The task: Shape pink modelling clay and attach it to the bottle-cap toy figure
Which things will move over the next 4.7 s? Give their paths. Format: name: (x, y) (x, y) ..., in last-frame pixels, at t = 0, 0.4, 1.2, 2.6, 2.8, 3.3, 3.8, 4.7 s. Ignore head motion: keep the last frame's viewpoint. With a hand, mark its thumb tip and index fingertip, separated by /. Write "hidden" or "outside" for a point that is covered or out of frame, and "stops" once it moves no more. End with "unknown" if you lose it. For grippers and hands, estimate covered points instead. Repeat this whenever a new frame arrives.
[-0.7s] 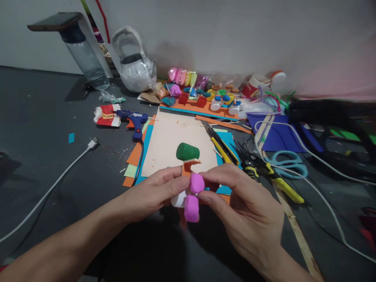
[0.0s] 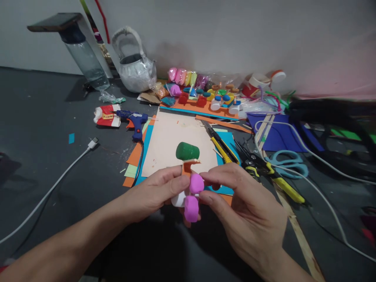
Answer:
bottle-cap toy figure with green head: (186, 175) (186, 176) (186, 174) (187, 163) (184, 168) (183, 167) (187, 162) (187, 162)
pink clay piece: (197, 183) (196, 183) (198, 184) (193, 155) (190, 159) (189, 160) (188, 160) (190, 162)
pink clay piece: (192, 208) (191, 208) (194, 209) (206, 159) (202, 163) stops
small pink clay lump: hidden hidden hidden (172, 205) (171, 187) stops
left hand: (193, 174)/(207, 185) (194, 174)/(210, 183) (195, 176)/(207, 183) (195, 183)/(190, 186) (188, 164)/(187, 152) (192, 163)/(190, 159) (190, 163)/(189, 159) (190, 162)/(191, 162)
right hand: (197, 189)/(198, 179) (198, 189)/(197, 179) (194, 190)/(196, 179) (200, 165)/(201, 151) (196, 168)/(196, 152) (194, 162)/(190, 160) stops

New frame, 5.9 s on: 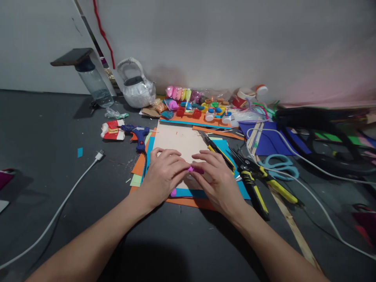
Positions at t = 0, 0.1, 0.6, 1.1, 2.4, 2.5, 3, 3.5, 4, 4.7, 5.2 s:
pink clay piece: (190, 169) (190, 169) (190, 169) (188, 167) (196, 180) (195, 179) (196, 189) (198, 195) (196, 188) (192, 182) (192, 185)
left hand: (190, 169)/(191, 169) (190, 169)/(191, 169) (190, 169)/(189, 168) (187, 168)/(189, 166) (198, 180)/(198, 175) (198, 179)/(198, 177) (198, 181)/(193, 185) (204, 197)/(203, 198) (200, 188)/(203, 184) (197, 186)/(196, 180) (191, 179)/(195, 179)
right hand: (192, 170)/(188, 168) (192, 170)/(188, 168) (192, 170)/(190, 168) (192, 169)/(189, 166) (200, 184)/(191, 179) (202, 182)/(192, 179) (199, 196)/(193, 184) (206, 200)/(193, 186) (199, 191)/(191, 185) (194, 183)/(190, 179) (194, 184)/(194, 186)

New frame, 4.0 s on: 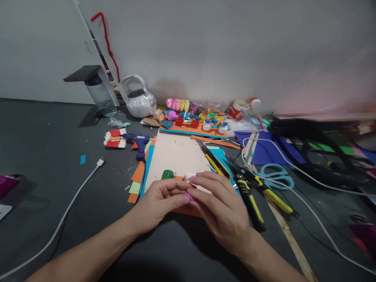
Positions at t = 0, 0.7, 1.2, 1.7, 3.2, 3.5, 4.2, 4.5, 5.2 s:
pink clay piece: (190, 196) (187, 190) (187, 192) (191, 192) (190, 192) (188, 185) (188, 192) (187, 191) (186, 188)
left hand: (194, 196)/(197, 191) (191, 194)/(191, 187) (186, 187)/(190, 187) (190, 191)/(188, 188) (194, 201)/(191, 192) (190, 187)/(186, 188) (189, 189)/(197, 191) (189, 188)/(199, 184) (185, 182)/(196, 183)
right hand: (193, 198)/(185, 193) (189, 190)/(185, 186) (189, 192)/(189, 193) (192, 192)/(193, 194) (188, 191)/(186, 191) (193, 191)/(186, 177) (190, 195)/(180, 183) (185, 199)/(178, 175) (189, 195)/(178, 176)

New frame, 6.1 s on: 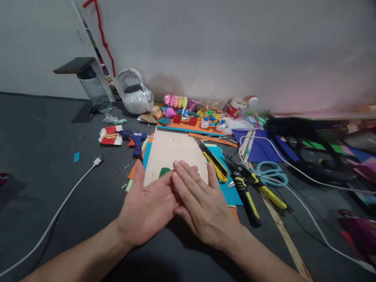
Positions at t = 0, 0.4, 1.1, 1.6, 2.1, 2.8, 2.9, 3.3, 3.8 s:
left hand: (141, 157)/(188, 161) (136, 154)/(184, 158) (172, 171)/(177, 181) (174, 170)/(177, 180) (175, 172)/(180, 183) (177, 174)/(182, 186) stops
right hand: (167, 217)/(162, 185) (158, 240)/(152, 199) (196, 179)/(192, 173) (195, 180)/(189, 175) (194, 178)/(189, 175) (190, 180)/(188, 172) (191, 179)/(190, 174) (191, 179)/(192, 175) (190, 181)/(195, 177)

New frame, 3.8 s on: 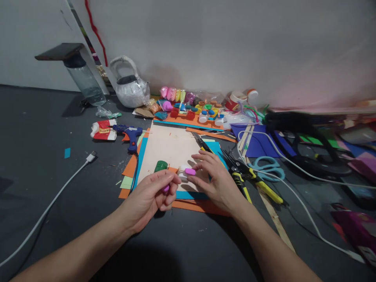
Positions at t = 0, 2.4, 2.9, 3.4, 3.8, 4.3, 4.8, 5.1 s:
pink clay piece: (166, 189) hidden (176, 186) (185, 188) (184, 191) (183, 194) (182, 194) (188, 199)
right hand: (187, 176)/(192, 173) (153, 259)/(149, 191) (169, 206)/(170, 171) (187, 190)/(181, 180) (185, 193)/(178, 181) (181, 197)/(175, 184) (179, 201)/(175, 188) (181, 205)/(178, 193)

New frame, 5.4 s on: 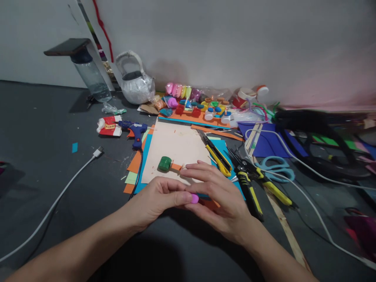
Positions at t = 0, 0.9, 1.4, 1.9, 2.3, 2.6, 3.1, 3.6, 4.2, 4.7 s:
pink clay piece: (194, 199) (192, 195) (191, 196) (192, 198) (189, 192) (186, 187) (188, 191) (193, 192) stops
left hand: (199, 197)/(198, 202) (199, 197)/(199, 199) (198, 199)/(198, 199) (196, 198)/(197, 198) (196, 193)/(203, 194) (193, 186)/(195, 193) (195, 191)/(199, 196) (193, 185)/(192, 190) (195, 187)/(193, 193) (195, 190)/(196, 193)
right hand: (187, 202)/(185, 194) (187, 202)/(184, 190) (186, 202)/(182, 190) (186, 203)/(180, 190) (190, 196)/(181, 182) (188, 196)/(179, 172) (188, 196)/(180, 177) (189, 193)/(184, 183) stops

